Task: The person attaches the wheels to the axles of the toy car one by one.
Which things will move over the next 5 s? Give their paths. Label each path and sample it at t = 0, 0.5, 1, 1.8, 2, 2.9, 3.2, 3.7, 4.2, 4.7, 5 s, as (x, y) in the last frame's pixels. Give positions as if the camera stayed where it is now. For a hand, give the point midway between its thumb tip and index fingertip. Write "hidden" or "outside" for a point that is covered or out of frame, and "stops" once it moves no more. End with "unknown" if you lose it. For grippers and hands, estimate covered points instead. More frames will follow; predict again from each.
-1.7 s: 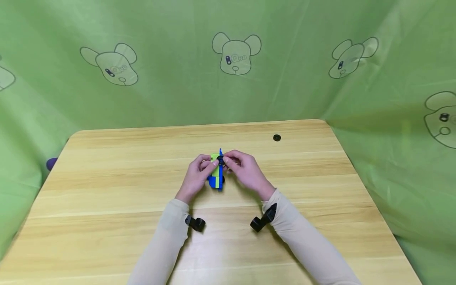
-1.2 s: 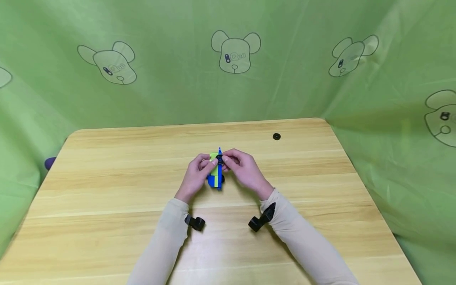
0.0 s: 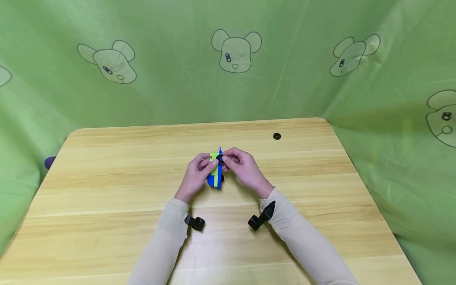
black toy wheel: (277, 136) (277, 136) (277, 136) (277, 136) (277, 136) (277, 136) (277, 136) (277, 136) (277, 140) (276, 141) (272, 144)
right hand: (234, 157) (235, 154) (243, 152) (263, 144) (271, 139) (288, 135) (287, 135) (287, 136) (288, 140) (286, 142) (283, 143)

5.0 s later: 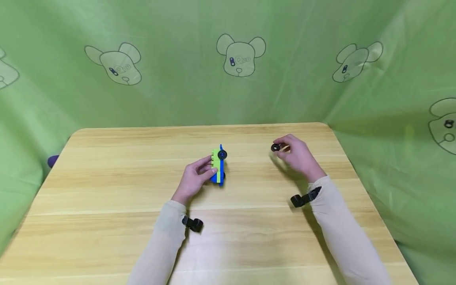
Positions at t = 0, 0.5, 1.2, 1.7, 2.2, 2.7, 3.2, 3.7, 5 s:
black toy wheel: (275, 147) (268, 153) (262, 157) (255, 163) (245, 169) (238, 173) (231, 177) (226, 178) (225, 179)
right hand: (285, 147) (278, 153) (272, 158) (265, 164) (256, 169) (249, 174) (242, 178) (237, 179) (235, 177)

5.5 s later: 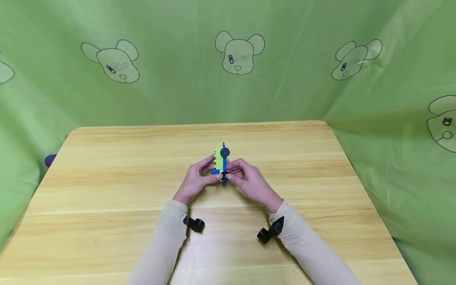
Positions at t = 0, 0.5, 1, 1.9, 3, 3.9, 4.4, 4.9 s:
green and blue toy car: (222, 164) (221, 164) (221, 162) (221, 164) (226, 172) (226, 166) (226, 162) (222, 149)
black toy wheel: (224, 152) (224, 153) (224, 150) (227, 154) (237, 172) (238, 173) (236, 169) (232, 157)
black toy wheel: (224, 177) (223, 177) (223, 175) (220, 176) (219, 185) (215, 176) (214, 170) (212, 157)
left hand: (230, 164) (229, 164) (229, 163) (227, 162) (234, 171) (224, 164) (222, 161) (220, 149)
right hand: (238, 171) (237, 171) (237, 170) (247, 161) (246, 159) (251, 162) (251, 159) (247, 147)

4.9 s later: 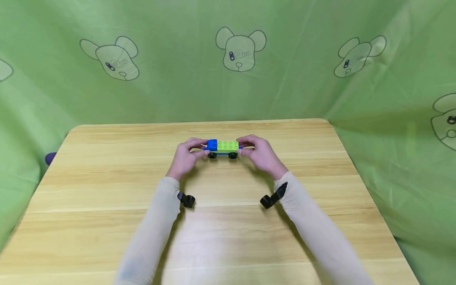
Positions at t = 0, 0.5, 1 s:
black toy wheel: (233, 155) (231, 148) (229, 147)

